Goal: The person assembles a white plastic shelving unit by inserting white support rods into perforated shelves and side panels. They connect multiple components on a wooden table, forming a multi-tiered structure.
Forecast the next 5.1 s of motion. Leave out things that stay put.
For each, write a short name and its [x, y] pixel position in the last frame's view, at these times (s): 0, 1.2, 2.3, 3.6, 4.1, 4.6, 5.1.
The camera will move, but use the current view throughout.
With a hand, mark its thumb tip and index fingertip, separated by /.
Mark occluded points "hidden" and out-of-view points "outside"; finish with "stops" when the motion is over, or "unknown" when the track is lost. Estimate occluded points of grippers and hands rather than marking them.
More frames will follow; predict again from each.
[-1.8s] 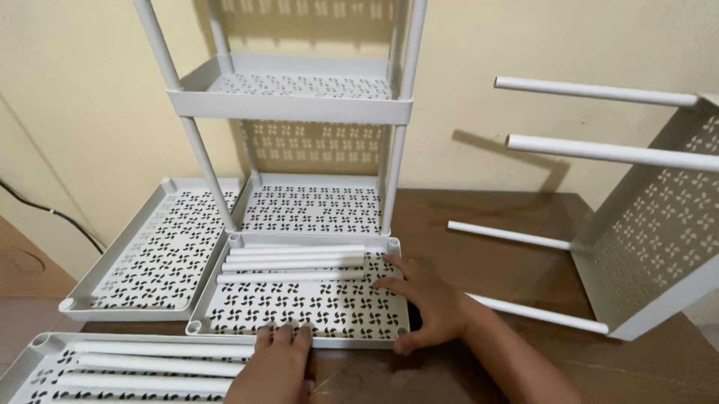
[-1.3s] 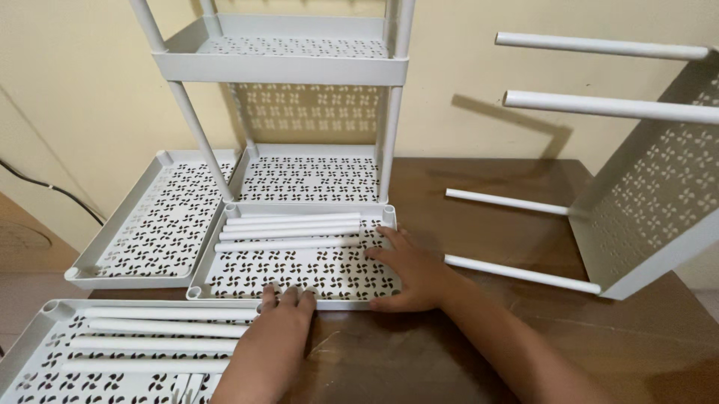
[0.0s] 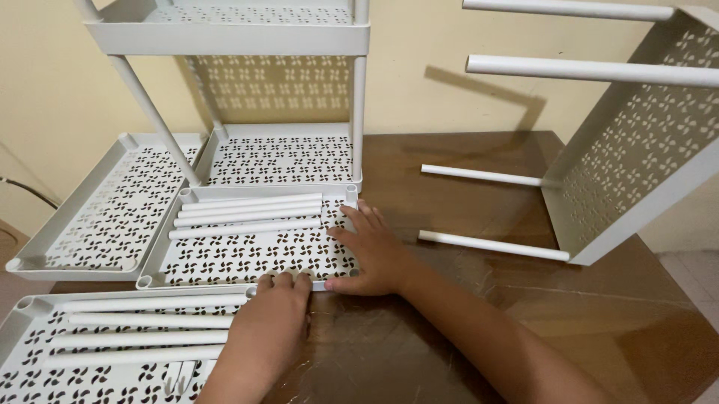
white perforated shelf tray: [635, 146] [635, 146] [635, 146] [603, 138] [593, 125] [601, 121] [618, 118]
white plastic support rod: [494, 246] [494, 246] [508, 253] [471, 220] [465, 210] [466, 219] [467, 216]
white plastic support rod: [601, 71] [601, 71] [601, 71] [500, 54] [489, 34] [503, 18] outside
white plastic support rod: [567, 7] [567, 7] [567, 7] outside outside outside outside
left hand: [297, 317]/[302, 280] [334, 337]/[321, 278] [451, 294]/[451, 264] [440, 226]/[436, 207] [518, 232]/[520, 220] [527, 241]/[527, 233] [533, 241]/[521, 241]
right hand: [330, 287]/[331, 232] [335, 304]/[325, 265] [491, 258]/[494, 244] [542, 232]/[565, 212] [535, 212]/[546, 201] [538, 213]/[544, 205] [545, 218]/[547, 214]

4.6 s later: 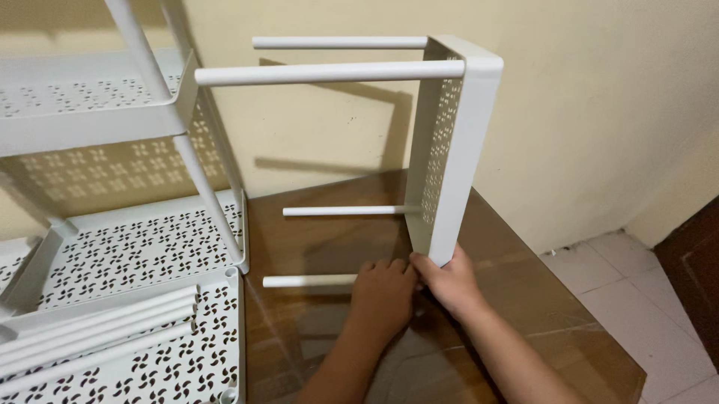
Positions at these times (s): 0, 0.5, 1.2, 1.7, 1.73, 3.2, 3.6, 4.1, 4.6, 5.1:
white perforated shelf tray: [447, 155] [463, 149] [448, 155] [449, 156] [452, 157] [441, 157] [464, 158] [445, 149] [449, 158] [447, 160]
white plastic support rod: [339, 281] [339, 277] [339, 291] [342, 287] [341, 286] [338, 301] [335, 290] [338, 291] [341, 299] [340, 302]
white plastic support rod: [329, 73] [350, 48] [323, 78] [328, 88] [336, 81] [317, 98] [380, 59] [323, 108] [337, 115] [343, 115]
white plastic support rod: [339, 43] [350, 22] [317, 45] [321, 51] [327, 48] [307, 52] [348, 29] [319, 43] [323, 50] [324, 52]
left hand: [411, 286]/[410, 277] [415, 285]/[406, 286] [416, 285]/[407, 285] [417, 284]/[411, 283] [416, 284]/[412, 278] [412, 293]/[412, 279] [412, 290]/[405, 278] [408, 292]/[404, 275] [382, 304]/[374, 286] [379, 306]/[375, 289]
right hand: [415, 254]/[420, 244] [426, 256]/[428, 250] [426, 258]/[425, 252] [425, 258]/[426, 250] [425, 257]/[426, 249] [423, 258]/[424, 253] [430, 251]/[430, 242] [419, 252]/[426, 243] [419, 256]/[438, 233] [424, 251]/[454, 220]

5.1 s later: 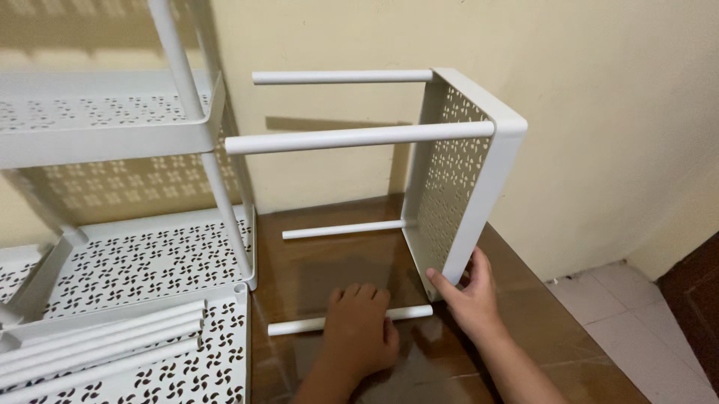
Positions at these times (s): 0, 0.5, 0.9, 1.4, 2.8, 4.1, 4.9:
white perforated shelf tray: [457, 183] [457, 182] [450, 181] [450, 183] [476, 216] [471, 210] [466, 210]
white plastic support rod: [351, 320] [351, 324] [451, 382] stops
white plastic support rod: [359, 137] [359, 135] [351, 135] [366, 129] [350, 152] [344, 145] [337, 139]
left hand: [387, 324]/[384, 307] [382, 322]/[377, 305] [381, 303]/[378, 292] [395, 161]/[390, 116] [484, 152]/[476, 144] [473, 149]/[467, 139] [465, 156]/[448, 159]
right hand: [432, 271]/[462, 241] [432, 269]/[456, 242] [427, 269]/[444, 248] [430, 265]/[437, 252] [522, 134]/[507, 107] [512, 133]/[497, 116] [507, 133]/[494, 119]

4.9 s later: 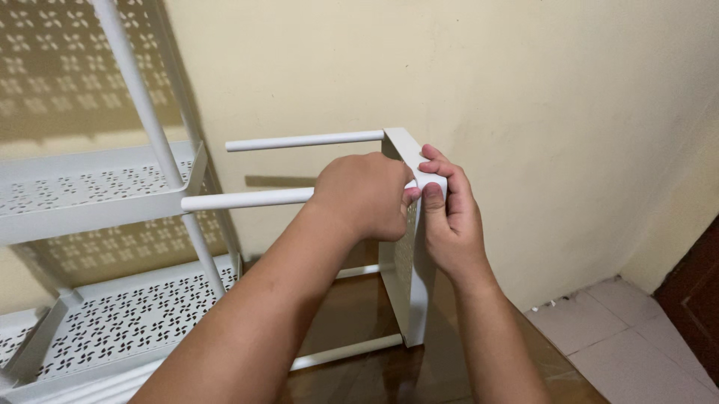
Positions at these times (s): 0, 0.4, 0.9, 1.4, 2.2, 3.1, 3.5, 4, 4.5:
white perforated shelf tray: [408, 245] [412, 243] [409, 242] [409, 239] [404, 237] [401, 237] [400, 238] [413, 230] [412, 223]
white plastic support rod: [326, 357] [326, 357] [326, 357] [326, 357] [326, 357] [279, 361] [280, 364] [289, 361] [289, 361]
white plastic support rod: [299, 195] [303, 196] [304, 197] [310, 247] [317, 360] [296, 369] stops
left hand: [402, 202]/[391, 204] [414, 192]/[403, 189] [419, 191]/[401, 186] [400, 225]/[384, 222] [380, 347]/[391, 322] [370, 361]/[375, 337] [379, 354]/[380, 322] [424, 366]/[407, 309] [396, 337]/[397, 305]
right hand: [430, 182]/[421, 171] [433, 181]/[424, 169] [433, 181]/[427, 167] [417, 187]/[423, 167] [403, 199]/[424, 165] [401, 199]/[421, 167] [406, 199]/[425, 168] [441, 192]/[451, 187] [435, 226]/[459, 208]

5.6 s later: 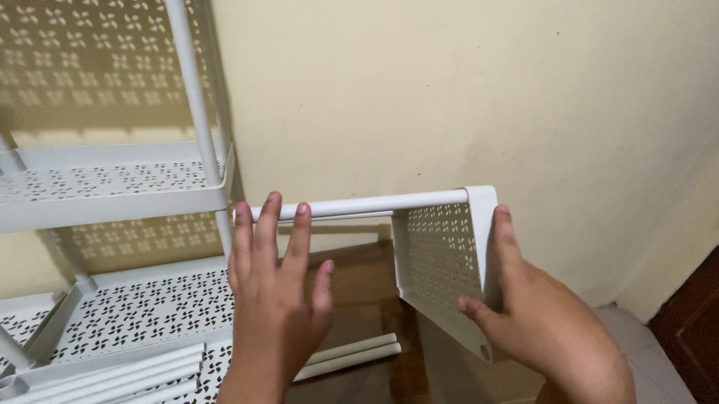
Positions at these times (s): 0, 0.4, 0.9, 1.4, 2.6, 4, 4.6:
white perforated shelf tray: [447, 264] [448, 280] [429, 287] [434, 269] [426, 269] [429, 269] [432, 265]
white plastic support rod: [351, 206] [360, 237] [352, 310] [348, 302] [342, 316] [345, 320] [349, 304]
left hand: [329, 265]/[311, 207] [325, 259]/[323, 230] [318, 317]/[327, 300] [431, 315]/[422, 306] [443, 311]/[418, 311] [449, 319]/[417, 316] [443, 307]/[438, 301]
right hand: [459, 300]/[515, 214] [449, 299]/[469, 229] [438, 333]/[440, 285] [442, 306]/[432, 276] [448, 300]/[431, 278] [455, 296]/[437, 277] [459, 293]/[443, 272]

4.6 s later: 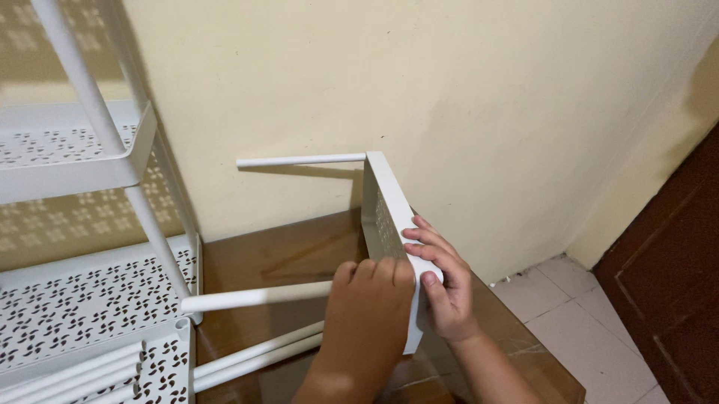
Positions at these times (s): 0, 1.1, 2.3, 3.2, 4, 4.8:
white plastic support rod: [298, 293] [296, 306] [292, 300] [296, 293] [285, 307] [300, 349]
left hand: [407, 288]/[402, 282] [407, 291]/[392, 288] [397, 290]/[379, 295] [396, 291]/[384, 293] [359, 318]/[361, 294] [379, 327]/[373, 321]
right hand: [425, 271]/[407, 248] [419, 275]/[399, 253] [422, 272]/[403, 250] [424, 273]/[405, 250] [424, 276]/[408, 250] [410, 278]/[408, 249]

